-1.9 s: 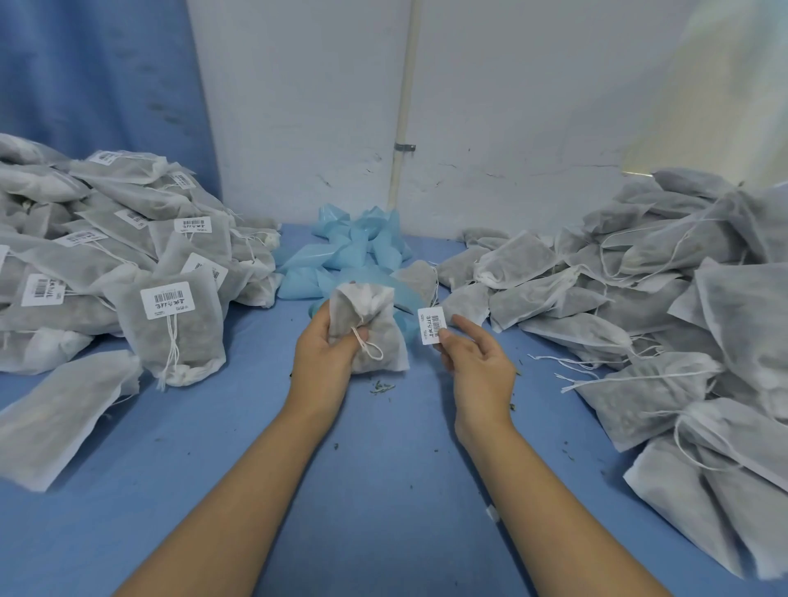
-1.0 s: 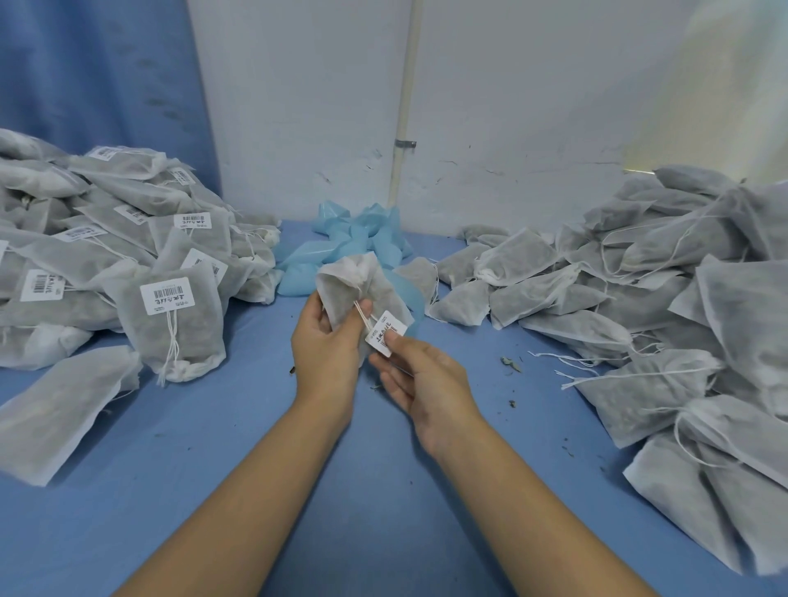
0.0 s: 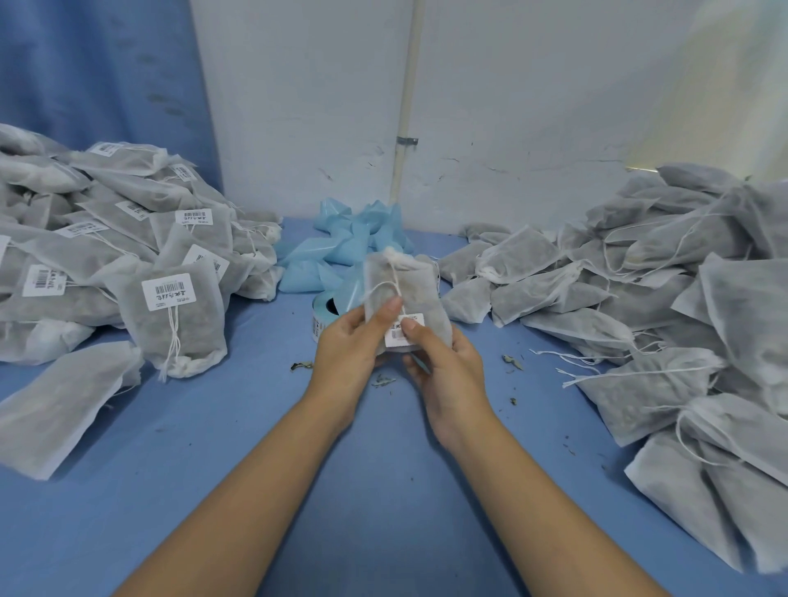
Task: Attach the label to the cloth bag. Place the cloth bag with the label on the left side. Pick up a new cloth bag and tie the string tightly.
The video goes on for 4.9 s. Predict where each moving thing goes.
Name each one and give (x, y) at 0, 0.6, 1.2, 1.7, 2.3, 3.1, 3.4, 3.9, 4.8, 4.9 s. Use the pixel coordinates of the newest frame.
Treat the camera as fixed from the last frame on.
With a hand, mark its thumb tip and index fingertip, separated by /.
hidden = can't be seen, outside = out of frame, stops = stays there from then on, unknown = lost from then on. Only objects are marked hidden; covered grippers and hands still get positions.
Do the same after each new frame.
white drawstring cloth bag: (405, 299) (412, 297) (207, 219) stops
white drawstring cloth bag: (467, 302) (467, 302) (467, 302) (467, 302) (436, 331) (483, 319) (438, 323) (448, 323) stops
left hand: (398, 296)/(406, 312) (400, 312)/(406, 335) (386, 281)/(390, 265) (391, 292)/(405, 289) (422, 349)/(434, 320) (438, 347)/(431, 350) (414, 345)/(430, 353) (420, 361)/(441, 344) (431, 354)/(439, 353) (432, 358)/(453, 332)
right hand: (401, 322)/(406, 312) (423, 315)/(419, 314) (437, 331)/(442, 313) (469, 323)/(466, 312) (472, 337)/(468, 303) (471, 314)/(459, 323) (455, 335)/(463, 338) (435, 350)/(426, 349) (453, 349)/(453, 368) (449, 354)/(442, 371)

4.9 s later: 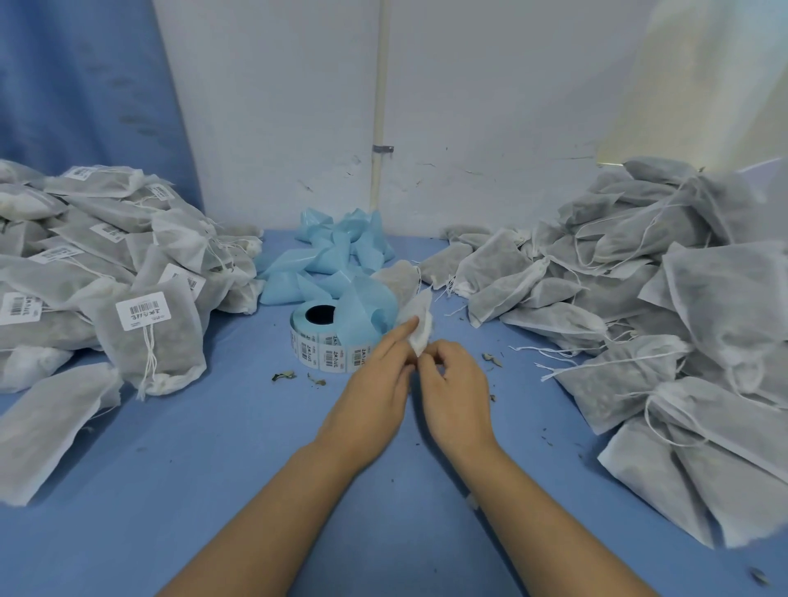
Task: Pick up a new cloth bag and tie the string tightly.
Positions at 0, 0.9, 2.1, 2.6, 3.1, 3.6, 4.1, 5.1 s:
white drawstring cloth bag: (419, 320) (430, 335) (418, 329) (422, 330) (418, 334) (419, 333) (400, 317) (386, 318)
left hand: (410, 361)/(429, 334) (407, 348)/(411, 358) (407, 346)/(414, 348) (401, 346)/(408, 350) (387, 377)/(420, 340) (397, 351)/(405, 324) (363, 319)/(368, 275) (391, 312)/(380, 301)
right hand: (427, 355)/(420, 373) (425, 340)/(423, 328) (432, 340)/(423, 347) (424, 341)/(419, 347) (437, 335)/(435, 337) (449, 346)/(446, 345) (415, 338)/(421, 339) (404, 350)/(418, 352)

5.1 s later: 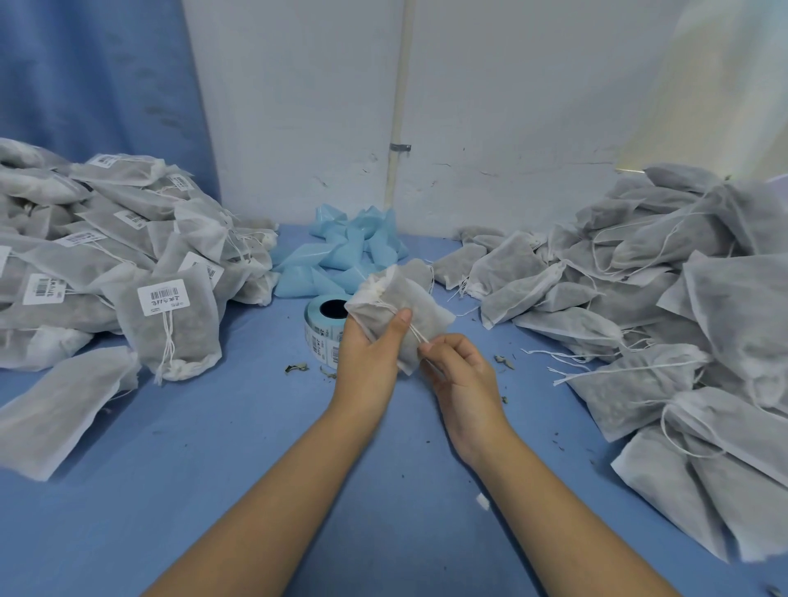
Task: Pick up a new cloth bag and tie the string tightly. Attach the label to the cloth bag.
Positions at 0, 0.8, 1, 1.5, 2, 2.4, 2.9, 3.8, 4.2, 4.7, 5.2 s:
white drawstring cloth bag: (400, 315) (365, 333) (362, 361) (376, 376) (383, 380) (385, 381) (385, 382) (383, 380) (374, 354) (356, 326) (369, 306)
white barcode label: hidden hidden hidden hidden hidden hidden hidden hidden (427, 323) (413, 331) (400, 336)
left hand: (406, 309)/(395, 297) (355, 327)/(364, 315) (349, 349)/(372, 329) (366, 365)/(376, 371) (377, 374)/(397, 359) (377, 375)/(396, 360) (377, 376)/(385, 369) (374, 374)/(385, 365) (364, 351)/(381, 300) (363, 319)/(357, 299) (376, 296)/(374, 288)
right hand: (418, 347)/(432, 350) (387, 370)/(380, 356) (403, 349)/(398, 347) (430, 351)/(429, 310) (416, 350)/(415, 342) (425, 351)/(421, 334) (436, 346)/(428, 330) (438, 339)/(433, 335) (443, 335)/(438, 325) (417, 333)/(419, 331) (398, 337)/(398, 343)

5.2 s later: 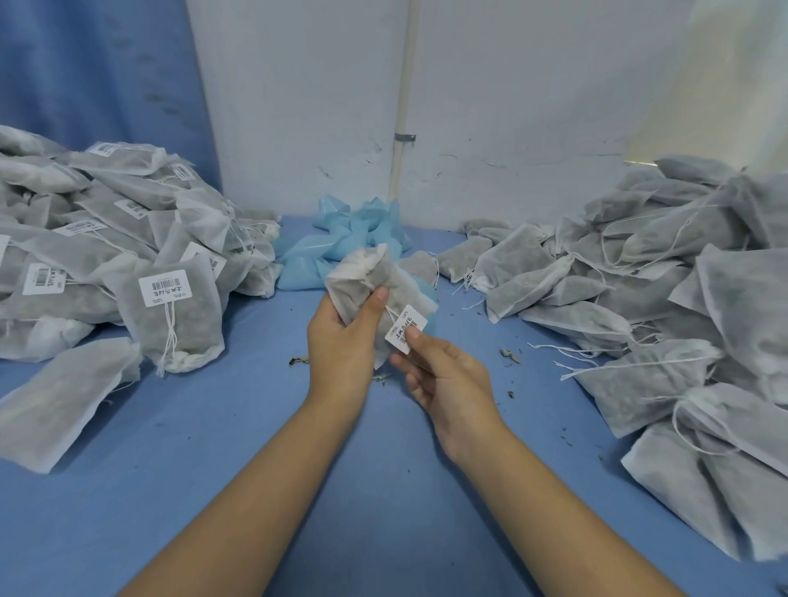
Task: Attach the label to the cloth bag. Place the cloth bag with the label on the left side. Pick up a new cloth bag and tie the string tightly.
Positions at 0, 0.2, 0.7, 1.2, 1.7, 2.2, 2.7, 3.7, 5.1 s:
white drawstring cloth bag: (376, 298) (380, 299) (429, 295) (424, 300) (51, 183) stops
white barcode label: (406, 329) (401, 332) (426, 319) (419, 325) hidden hidden hidden hidden hidden
white drawstring cloth bag: (527, 288) (527, 288) (527, 288) (527, 288) (527, 288) (527, 288) (510, 274) (468, 313) (447, 315)
left hand: (382, 288)/(380, 280) (386, 285)/(386, 279) (426, 321)/(426, 319) (409, 316)/(406, 336) (367, 265)/(374, 246) (414, 293)/(434, 285) (419, 317)/(441, 310) (384, 311)/(386, 289) (419, 353)/(422, 343)
right hand: (404, 331)/(404, 337) (397, 331)/(409, 343) (425, 319)/(428, 316) (431, 315)/(429, 320) (422, 337)/(425, 329) (492, 311)/(506, 284) (496, 300)/(501, 276) (463, 340)/(475, 301) (456, 319)/(443, 324)

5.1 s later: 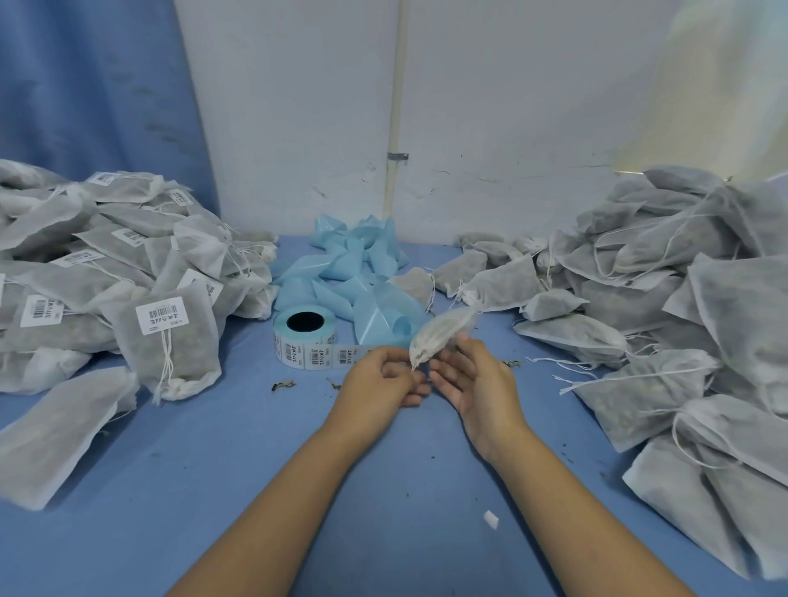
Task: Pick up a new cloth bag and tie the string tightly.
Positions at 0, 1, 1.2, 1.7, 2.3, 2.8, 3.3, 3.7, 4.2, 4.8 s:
white drawstring cloth bag: (442, 334) (456, 332) (462, 333) (457, 324) (421, 312) (432, 336) (441, 340) (440, 341) (437, 342) (428, 343)
left hand: (416, 372)/(418, 362) (418, 373)/(443, 342) (418, 372)/(443, 343) (410, 357)/(409, 363) (421, 358)/(432, 349) (436, 369)/(440, 365) (411, 344)/(416, 354) (414, 349)/(424, 356) (423, 351)/(432, 355) (409, 346)/(417, 340)
right hand: (452, 336)/(439, 341) (439, 356)/(432, 350) (443, 352)/(436, 345) (452, 342)/(440, 344) (445, 369)/(433, 324) (454, 346)/(449, 330) (419, 362)/(414, 361) (422, 360)/(428, 368) (438, 352)/(446, 352) (427, 350)/(428, 354)

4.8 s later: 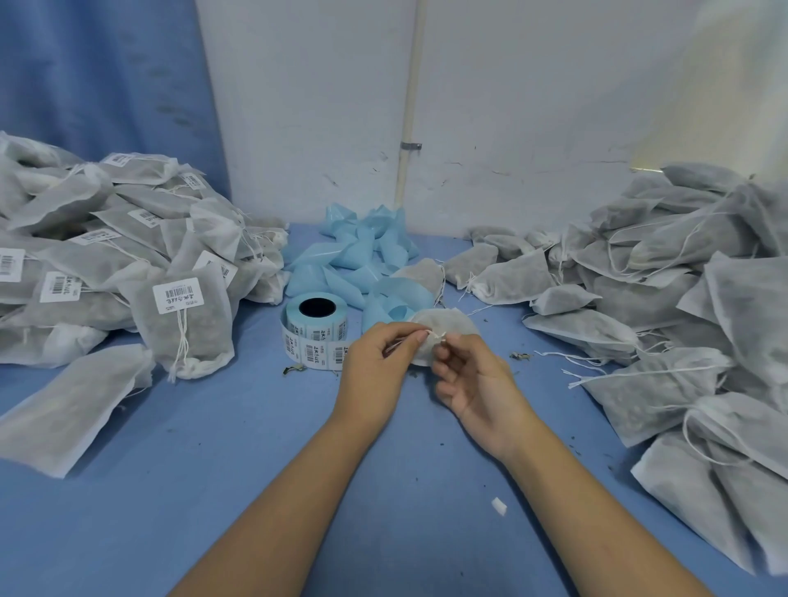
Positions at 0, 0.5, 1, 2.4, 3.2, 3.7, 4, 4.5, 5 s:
white drawstring cloth bag: (442, 331) (443, 330) (441, 332) (397, 329) (395, 307) (395, 307) (379, 310) (383, 351) (382, 368)
left hand: (421, 334)/(428, 329) (417, 333)/(428, 328) (410, 333)/(420, 331) (347, 298)/(362, 279) (419, 311)/(376, 294) (403, 308)/(387, 294) (386, 308)/(376, 296) (365, 341)/(378, 339) (366, 370)/(361, 368)
right hand: (438, 339)/(440, 343) (440, 343)/(426, 357) (436, 346)/(447, 352) (429, 341)/(437, 341) (430, 333)/(439, 336) (404, 348)/(404, 344) (394, 373)/(402, 363) (435, 341)/(427, 345) (445, 344)/(452, 307)

